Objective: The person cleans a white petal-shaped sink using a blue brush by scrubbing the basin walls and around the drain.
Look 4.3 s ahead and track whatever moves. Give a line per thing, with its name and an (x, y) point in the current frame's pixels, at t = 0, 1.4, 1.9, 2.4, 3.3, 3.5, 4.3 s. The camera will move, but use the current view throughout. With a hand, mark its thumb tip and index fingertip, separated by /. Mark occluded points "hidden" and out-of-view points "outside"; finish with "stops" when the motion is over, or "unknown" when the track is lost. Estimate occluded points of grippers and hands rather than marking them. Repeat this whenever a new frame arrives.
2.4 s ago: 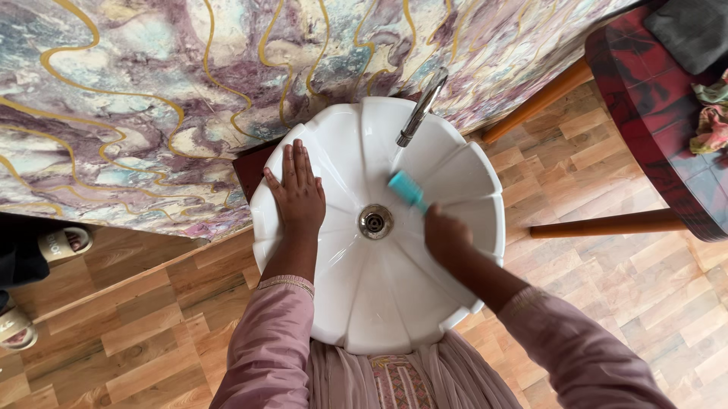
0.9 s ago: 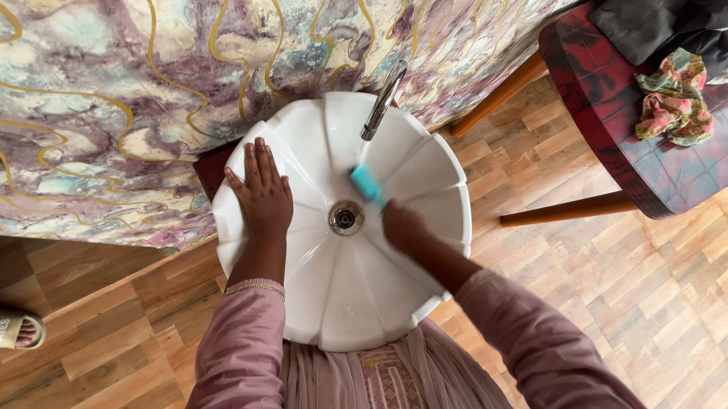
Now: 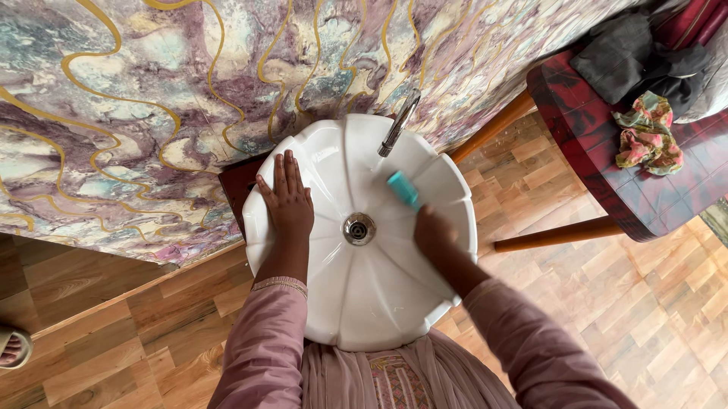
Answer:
turquoise scrub brush: (417, 208) (365, 256) (365, 231) (369, 247) (396, 165) (453, 209) (288, 233)
left hand: (307, 186)/(292, 158) (423, 306)/(418, 276) (337, 240)/(317, 209) (357, 216)/(331, 206) (402, 178)/(390, 152) (444, 224)/(448, 191) (324, 213)/(324, 184)
right hand: (422, 223)/(430, 208) (374, 252)/(383, 247) (372, 232)/(381, 226) (369, 247)/(374, 246) (454, 210)/(471, 174) (464, 207)/(465, 172) (447, 188)/(468, 163)

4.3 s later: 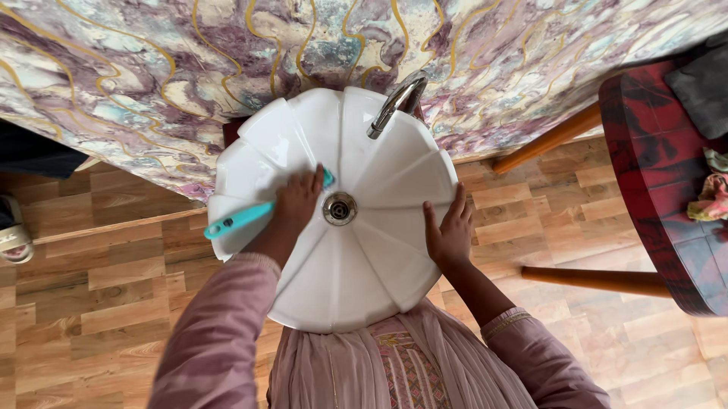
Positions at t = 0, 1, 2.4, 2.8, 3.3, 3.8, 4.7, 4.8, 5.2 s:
turquoise scrub brush: (271, 208) (375, 179) (391, 278) (346, 240) (386, 230) (386, 230) (375, 229) (378, 237) (375, 252)
left hand: (312, 197)/(319, 169) (343, 201)/(321, 187) (294, 231)/(281, 209) (384, 140)/(377, 122) (357, 147)/(343, 134) (342, 189)/(323, 179) (315, 213)/(304, 186) (320, 220)/(308, 191) (324, 230)/(314, 198)
right hand: (428, 205)/(463, 184) (382, 204)/(376, 170) (407, 265)/(391, 264) (375, 245)/(366, 239) (428, 142)/(425, 119) (420, 138)/(419, 128) (392, 225)/(369, 204) (392, 232)/(375, 219) (389, 236)/(373, 219)

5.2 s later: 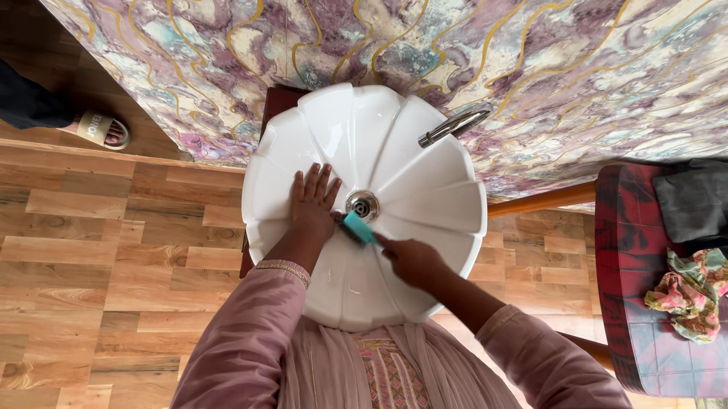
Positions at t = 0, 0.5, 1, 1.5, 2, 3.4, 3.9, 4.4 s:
turquoise scrub brush: (381, 247) (405, 187) (377, 247) (381, 250) (385, 160) (375, 129) (378, 122) (372, 93)
left hand: (339, 210)/(339, 177) (342, 209)/(337, 174) (344, 206)/(338, 170) (346, 211)/(336, 170) (310, 183)/(294, 146) (340, 104)/(324, 87) stops
right hand: (400, 236)/(389, 216) (401, 215)/(400, 190) (379, 256)/(380, 233) (389, 254)/(385, 228) (376, 182)/(375, 157) (381, 134)/(383, 110) (374, 137)/(380, 110) (367, 109)/(374, 82)

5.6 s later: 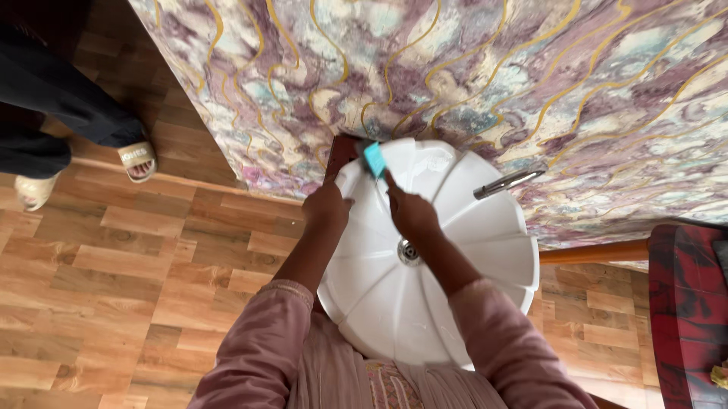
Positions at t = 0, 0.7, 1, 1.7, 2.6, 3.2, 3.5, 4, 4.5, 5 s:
turquoise scrub brush: (388, 185) (382, 195) (380, 193) (378, 196) (380, 198) (380, 194) (375, 173) (386, 213) (356, 170) (354, 182)
left hand: (352, 203)/(333, 185) (350, 204)/(330, 191) (349, 203)/(328, 191) (349, 204)/(327, 191) (347, 204)/(326, 194) (352, 182)/(346, 157) (347, 178)/(338, 160) (350, 195)/(342, 171) (371, 174)/(339, 142) (370, 178)/(343, 152)
right hand: (384, 202)/(384, 174) (381, 204)/(381, 177) (381, 200)/(377, 175) (374, 200)/(370, 175) (378, 204)/(376, 177) (379, 204)/(381, 175) (378, 194)/(377, 163) (380, 222)/(379, 193) (377, 214)/(377, 190) (375, 185)/(379, 142)

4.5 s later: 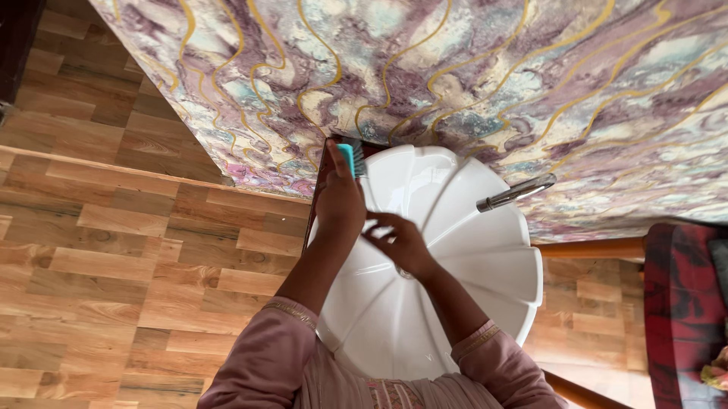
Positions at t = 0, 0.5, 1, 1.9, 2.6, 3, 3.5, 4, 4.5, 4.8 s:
turquoise scrub brush: (347, 182) (344, 195) (339, 170) (335, 283) (375, 181) (380, 203) (386, 272) (376, 255) (356, 205) (367, 271)
left hand: (363, 186)/(329, 151) (361, 191)/(333, 161) (352, 188)/(326, 157) (363, 244)/(359, 248) (335, 199)/(316, 165) (338, 205)/(318, 178) (332, 202)/(310, 176) (323, 183)/(313, 177) (318, 256)/(292, 233) (319, 258)/(292, 233)
right hand: (369, 230)/(369, 204) (367, 195)/(373, 151) (365, 196)/(375, 149) (375, 219)/(380, 196) (382, 212)/(378, 180) (393, 236)/(384, 202) (399, 296)/(389, 261) (379, 286)/(370, 255) (356, 224)/(363, 230) (363, 275)/(371, 270)

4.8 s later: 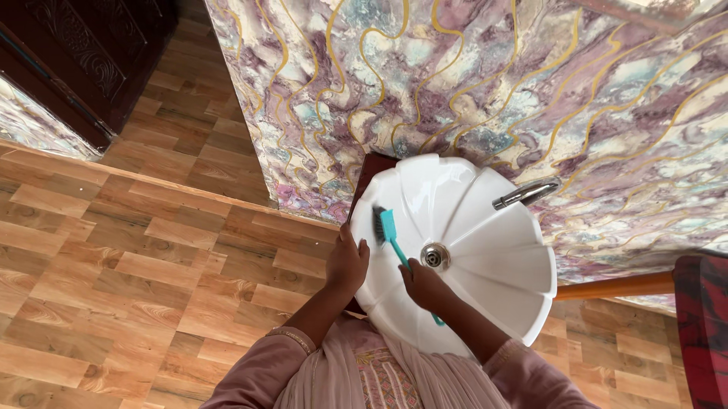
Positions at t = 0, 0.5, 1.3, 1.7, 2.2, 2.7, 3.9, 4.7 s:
turquoise scrub brush: (404, 260) (399, 264) (386, 269) (390, 274) (398, 307) (378, 306) (469, 370) (468, 407)
left hand: (365, 241)/(344, 221) (367, 240)/(348, 219) (333, 258)/(349, 251) (320, 232)/(335, 227) (374, 225)/(375, 204) (375, 221)/(379, 206) (408, 259)/(398, 254) (405, 266)/(395, 264)
right hand: (400, 262)/(407, 261) (396, 263)/(402, 262) (391, 274)/(402, 284) (390, 278)/(401, 292) (404, 314)/(415, 334) (377, 312)/(378, 337) (461, 375)/(456, 393) outside

